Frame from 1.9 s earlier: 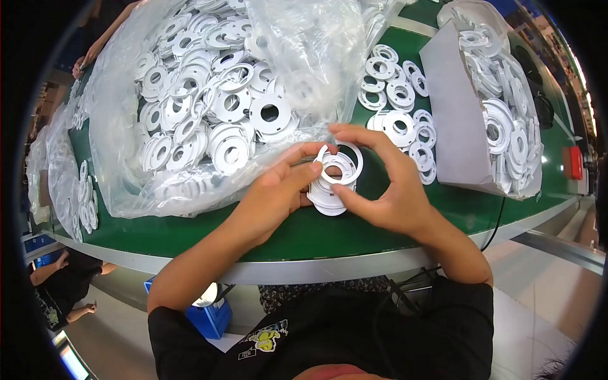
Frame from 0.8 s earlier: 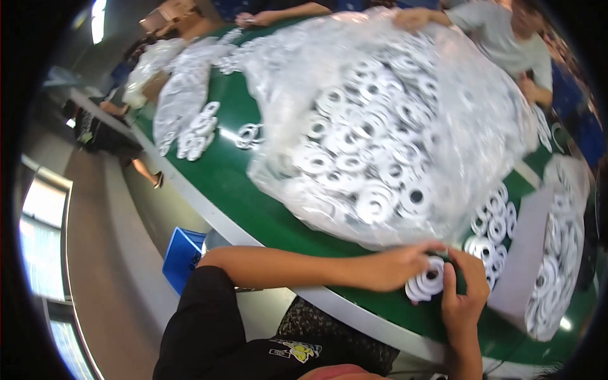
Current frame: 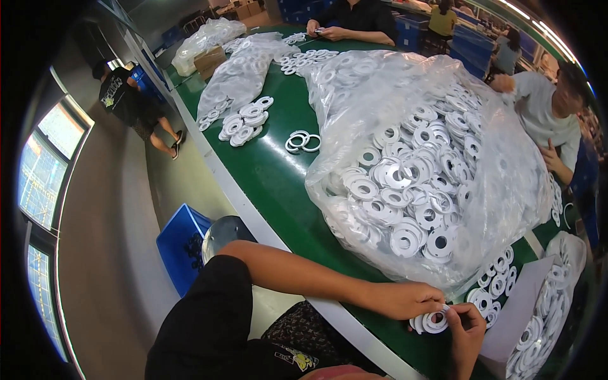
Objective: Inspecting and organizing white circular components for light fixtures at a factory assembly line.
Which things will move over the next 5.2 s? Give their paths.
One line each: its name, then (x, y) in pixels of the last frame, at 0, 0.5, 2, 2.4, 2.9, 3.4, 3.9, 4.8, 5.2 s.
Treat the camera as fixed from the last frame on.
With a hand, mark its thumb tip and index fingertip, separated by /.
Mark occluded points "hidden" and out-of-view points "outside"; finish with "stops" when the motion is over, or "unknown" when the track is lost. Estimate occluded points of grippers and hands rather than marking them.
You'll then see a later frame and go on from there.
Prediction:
white plastic base plate: (428, 321) (428, 322) (426, 320) (431, 305) (443, 310) (433, 323) (440, 316) (430, 326) (436, 322)
white plastic ring: (436, 319) (433, 320) (428, 325) (426, 308) (436, 311) (428, 322) (437, 310) (426, 321) (432, 317)
left hand: (442, 309)/(436, 318) (441, 307)/(434, 311) (442, 316)/(428, 316) (440, 295)/(435, 301) (439, 292)/(434, 301) (436, 309)/(423, 313) (448, 295)/(432, 309) (437, 315)/(425, 315) (447, 305)/(428, 316)
right hand: (450, 310)/(450, 312) (448, 312)/(447, 326) (441, 318)/(436, 328) (426, 318)/(423, 314) (446, 312)/(445, 316) (438, 324)/(431, 329) (441, 319)/(434, 316) (435, 325)/(428, 329) (442, 322)/(431, 324)

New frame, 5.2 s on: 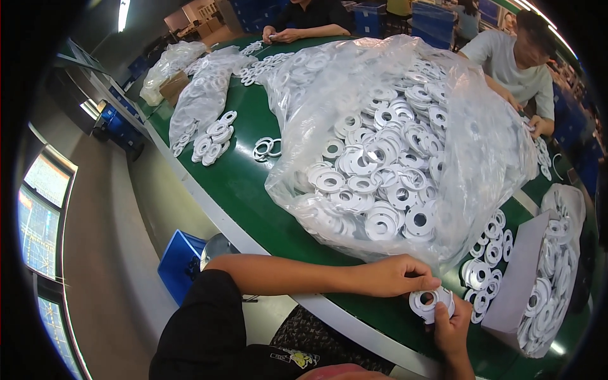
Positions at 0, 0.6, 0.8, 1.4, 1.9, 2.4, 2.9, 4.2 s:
white plastic base plate: (431, 303) (439, 296) (437, 294) (433, 303) (409, 314) (429, 293) (427, 286) hidden
white plastic ring: (426, 298) (436, 291) (433, 289) (428, 298) (407, 307) (422, 290) (421, 282) hidden
left hand: (438, 284)/(422, 298) (436, 276)/(425, 293) (436, 274)/(421, 288) (433, 281)/(420, 296) (424, 291)/(404, 295) (428, 278)/(420, 287) (425, 280)/(419, 282) (413, 285)/(431, 286)
right hand: (437, 302)/(428, 305) (448, 294)/(434, 293) (442, 296)/(431, 299) (440, 304)/(429, 302) (427, 302)/(425, 310) (425, 306)/(424, 292) (431, 296)/(424, 288) (461, 276)/(475, 256)

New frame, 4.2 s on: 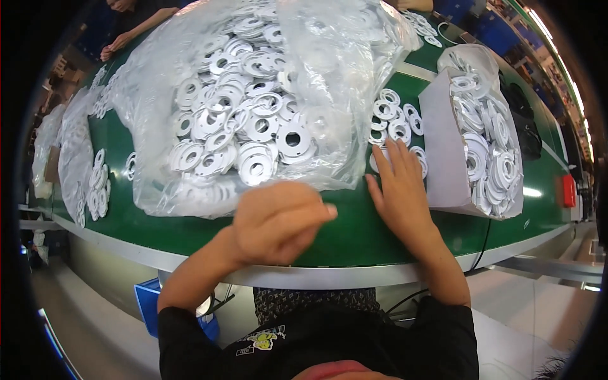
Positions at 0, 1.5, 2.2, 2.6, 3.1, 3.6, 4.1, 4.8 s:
white plastic base plate: (293, 140) (311, 233) (356, 216) (348, 219) (344, 218) (341, 211) (340, 219) (348, 237)
white plastic ring: hidden hidden (371, 188) (361, 204) (347, 206) (340, 197) (342, 210) (348, 226)
left hand: (314, 215)/(328, 208) (329, 212)/(351, 234) (351, 184)/(370, 198) (354, 192)/(365, 200) (352, 196)/(360, 197) (342, 190)/(352, 185) (342, 193)/(356, 195) (367, 237)/(372, 226)
right hand: (377, 174)/(381, 148) (394, 165)/(396, 141) (380, 181)/(375, 175) (358, 201)/(353, 188) (364, 212)/(350, 199) (354, 203)/(351, 184) (351, 203)/(350, 186) (232, 148)/(221, 128)

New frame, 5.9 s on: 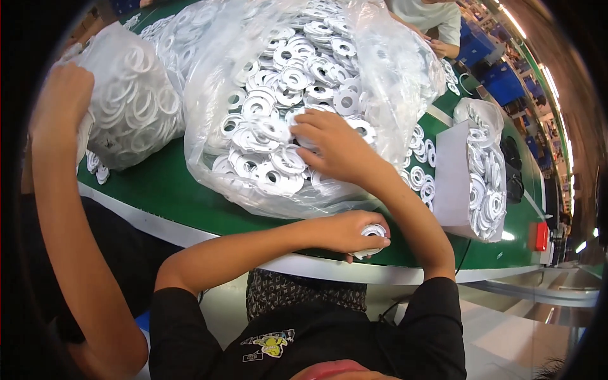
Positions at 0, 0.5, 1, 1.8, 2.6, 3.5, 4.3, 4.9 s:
large clear plastic bag of white parts: (306, 109) (306, 109) (306, 109) (306, 109) (306, 109) (306, 109) (306, 109) (290, 83)
right hand: (305, 149)/(300, 133) (260, 180)/(242, 151) (316, 117)/(316, 102) (327, 113)/(331, 94) (326, 87)/(342, 60) (329, 86)/(360, 54) (331, 80)/(357, 47) (197, 96)/(188, 71)

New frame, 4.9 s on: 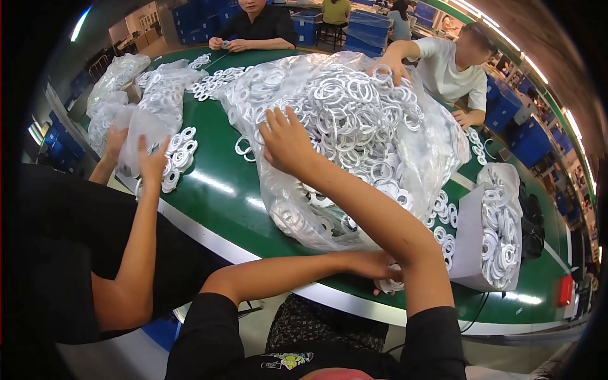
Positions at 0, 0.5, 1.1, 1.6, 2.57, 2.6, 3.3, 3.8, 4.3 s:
large clear plastic bag of white parts: (342, 150) (357, 154) (352, 155) (344, 146) (354, 151) (354, 151) (357, 149) (350, 145) (344, 143)
left hand: (407, 282)/(408, 277) (410, 281)/(407, 282) (408, 281)/(405, 285) (411, 284)/(409, 283) (410, 283)/(409, 282) (410, 283)/(409, 282) (407, 284)/(406, 283) (399, 285)/(400, 279) (397, 278)/(393, 281)
right hand: (269, 147)/(265, 126) (305, 161)/(305, 151) (281, 173)/(283, 161) (330, 173)/(341, 172) (335, 170)/(344, 163) (335, 169)/(345, 164) (273, 148)/(293, 135) (271, 127)/(273, 127) (226, 136)/(223, 128)

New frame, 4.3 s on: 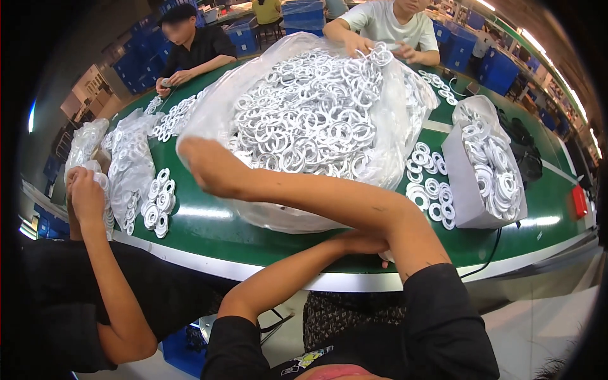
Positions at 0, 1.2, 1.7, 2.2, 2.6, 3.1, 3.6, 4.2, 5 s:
white plastic base plate: (387, 256) (391, 229) (382, 218) (382, 224) (381, 216) (397, 226) (396, 225) (392, 227) (398, 230)
white plastic ring: hidden (393, 224) (383, 213) (384, 219) (383, 211) (398, 222) (397, 219) (394, 221) (400, 223)
thin white plastic ring: hidden (391, 139) (404, 194) (423, 187) (422, 197) hidden hidden (407, 194) hidden
large clear plastic bag of white parts: (304, 131) (324, 139) stops
left hand: (403, 244)/(400, 248) (400, 213)/(405, 216) (382, 196)/(392, 203) (386, 206)/(393, 209) (372, 190)/(390, 201) (475, 177)/(475, 179) (397, 211)/(403, 209) (392, 207)/(401, 214) (398, 210)/(407, 218)
right hand: (193, 165)/(188, 159) (395, 143)/(388, 119) (412, 201)/(403, 178) (434, 186)/(420, 167) (423, 205)/(412, 178) (387, 227)/(399, 209) (408, 206)/(402, 201) (405, 174)/(399, 168) (295, 105)/(306, 89)

